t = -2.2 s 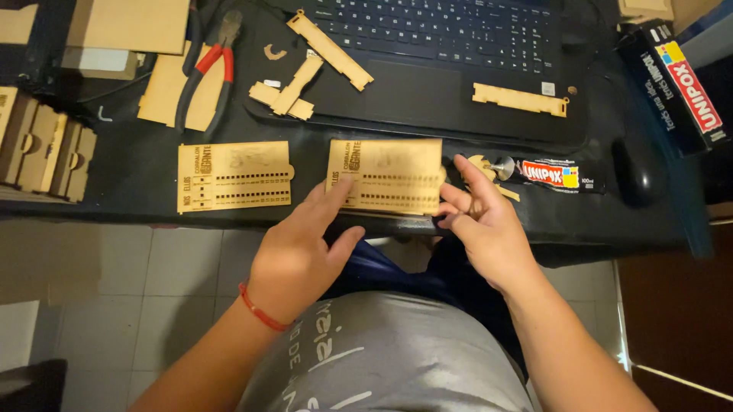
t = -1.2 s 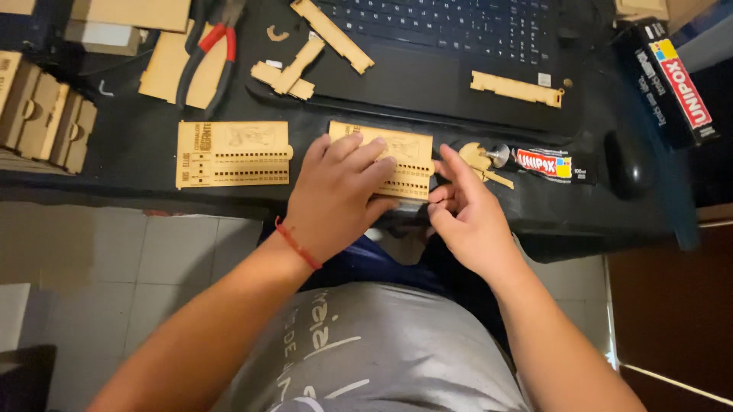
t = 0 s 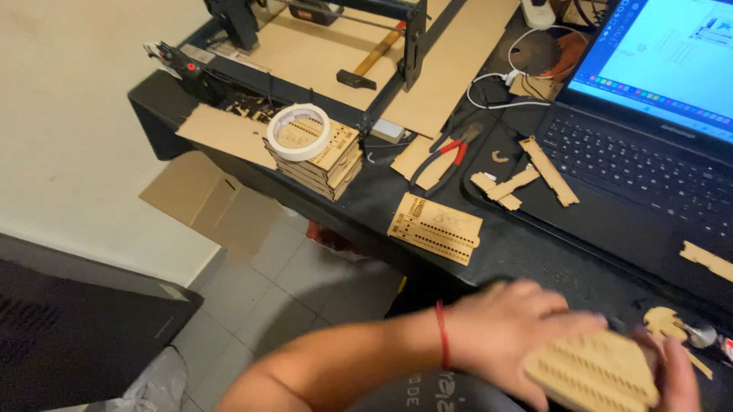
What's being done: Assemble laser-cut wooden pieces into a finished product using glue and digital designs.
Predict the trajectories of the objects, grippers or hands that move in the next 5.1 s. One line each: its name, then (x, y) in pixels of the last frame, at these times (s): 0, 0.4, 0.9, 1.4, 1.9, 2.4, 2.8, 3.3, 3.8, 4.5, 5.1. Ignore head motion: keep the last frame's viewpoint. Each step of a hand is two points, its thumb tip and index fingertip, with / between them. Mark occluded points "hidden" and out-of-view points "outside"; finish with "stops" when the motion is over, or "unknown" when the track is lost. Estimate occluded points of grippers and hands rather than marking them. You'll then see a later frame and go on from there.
engraved wooden box: (590, 372) (561, 400) (621, 388) (642, 392) (619, 376) (615, 383) (602, 388) (648, 394) (669, 409) outside outside
left hand: outside/(601, 320) outside/(559, 345) outside/(599, 341) outside/(678, 393) outside/(649, 328) (615, 410)/(646, 325) outside/(637, 342) outside/(688, 353) outside/(701, 363) outside/(681, 321) (635, 379)/(677, 321)
right hand: (670, 349)/(640, 331) (620, 391)/(601, 378) outside/(674, 377) outside/(701, 382) outside/(648, 384) (653, 395)/(659, 374) (639, 392)/(641, 378) outside outside outside outside

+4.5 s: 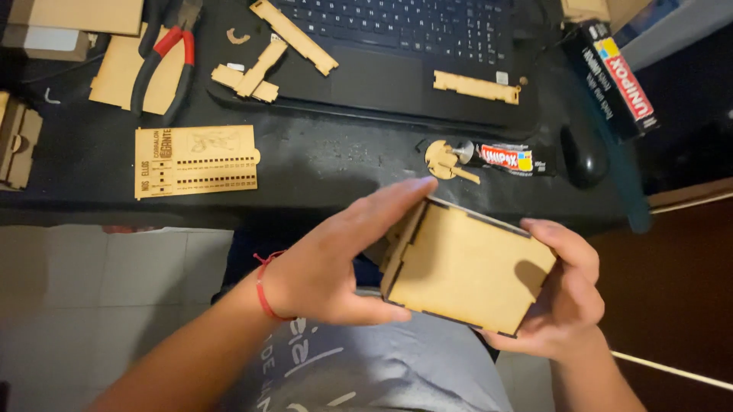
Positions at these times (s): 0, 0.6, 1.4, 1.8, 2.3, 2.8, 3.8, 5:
engraved wooden box: (470, 267) (462, 264) (442, 272) (440, 267) (456, 262) (447, 252) (439, 268) (470, 254)
left hand: (408, 320)/(423, 187) (400, 271)/(421, 188) (393, 210)/(418, 215) (399, 206)/(403, 219) (368, 176)/(357, 221) (451, 288)/(465, 191) (431, 224)/(439, 193) (425, 269)/(434, 178)
right hand: (477, 322)/(577, 279) (475, 313)/(552, 281) (460, 311)/(518, 277) (455, 314)/(512, 261) (465, 317)/(537, 260) (418, 318)/(413, 263) (466, 253)/(448, 226) (490, 289)/(519, 226)

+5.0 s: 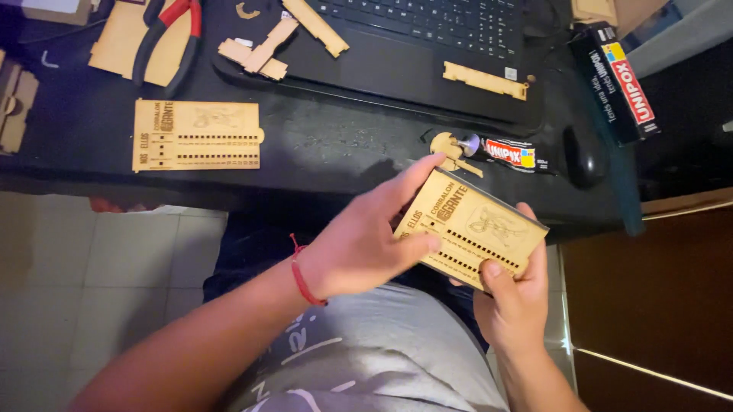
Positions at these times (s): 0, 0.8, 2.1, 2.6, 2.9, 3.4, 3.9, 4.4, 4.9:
engraved wooden box: (471, 231) (475, 240) (330, 243) (351, 208) (303, 144) (153, 50) (24, 101) (35, 114) (27, 118)
left hand: (427, 242)/(441, 154) (428, 243)/(441, 166) (238, 258)/(234, 200) (116, 259)/(73, 204) outside outside outside outside outside
right hand: (489, 265)/(518, 209) (515, 255)/(541, 219) (383, 259)/(365, 203) (393, 212)/(370, 162) (355, 139)/(338, 115) (181, 21)/(177, 9) outside/(2, 63) (24, 85)/(43, 98) (34, 90)/(20, 88)

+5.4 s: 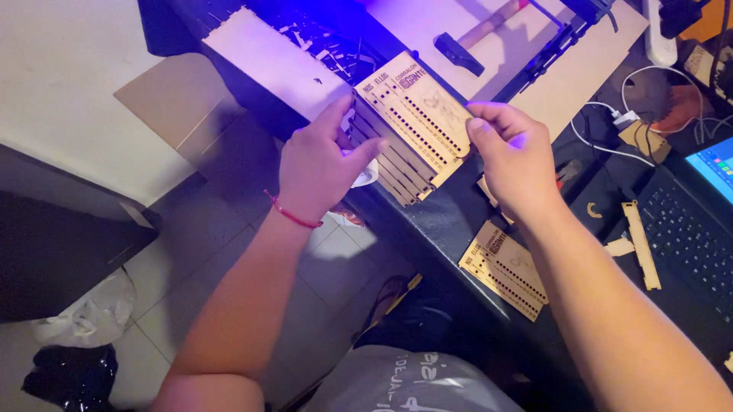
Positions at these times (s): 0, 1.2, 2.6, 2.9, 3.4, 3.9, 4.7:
engraved wooden box: (415, 114) (397, 102) (383, 68) stops
white masking tape roll: (361, 168) (327, 212) hidden (397, 158) stops
red and black cutting pliers: (559, 183) (559, 183) (559, 183) (559, 183) (553, 166) (612, 198) (687, 269)
left hand: (387, 142)/(353, 98) (333, 181)/(325, 150) (457, 170)/(466, 156) (473, 158)/(452, 142) (482, 176)/(462, 152) (474, 185)/(469, 181) (474, 267)/(522, 224)
right hand: (475, 123)/(467, 108) (424, 160)/(415, 143) outside outside outside outside outside

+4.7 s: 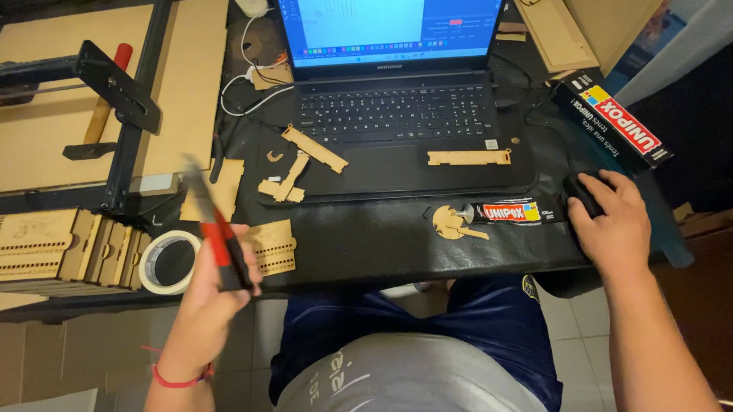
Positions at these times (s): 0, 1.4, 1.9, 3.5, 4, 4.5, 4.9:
red and black cutting pliers: (218, 235) (310, 269) (311, 273) (275, 259) (249, 251) (262, 252) (262, 255)
left hand: (246, 301)/(253, 236) (280, 318)/(294, 260) (281, 323)/(297, 274) (253, 307)/(255, 255) (227, 287)/(236, 241) (242, 283)/(248, 237) (231, 276)/(248, 232)

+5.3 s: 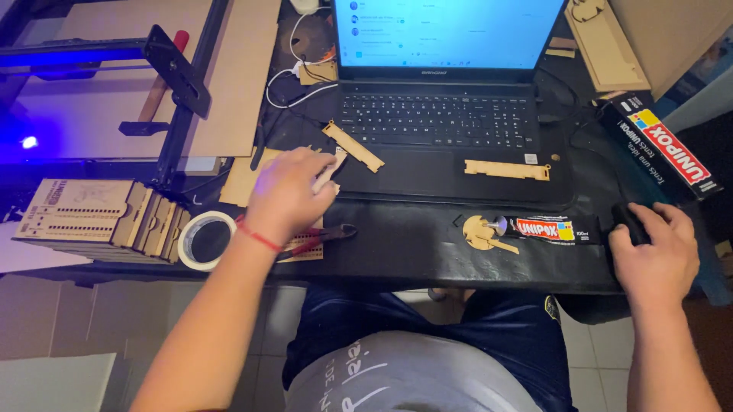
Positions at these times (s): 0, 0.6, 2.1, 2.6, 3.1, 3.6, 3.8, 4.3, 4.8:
black computer mouse: (631, 227) hidden (644, 237) stops
left hand: (327, 187)/(332, 165) (310, 153)/(321, 155) (397, 153)/(398, 115) (400, 145)/(394, 114) (399, 146)/(393, 117) (398, 146)/(394, 116) (399, 146)/(395, 117) (400, 148)/(400, 121) (387, 143)/(394, 118)
right hand: (623, 228)/(632, 208) (645, 233)/(654, 235) (431, 168)/(442, 140) (425, 154)/(442, 129) (426, 153)/(442, 129) (425, 154)/(439, 131) (426, 154)/(440, 131) (426, 162)/(436, 136) (428, 164)/(435, 148)

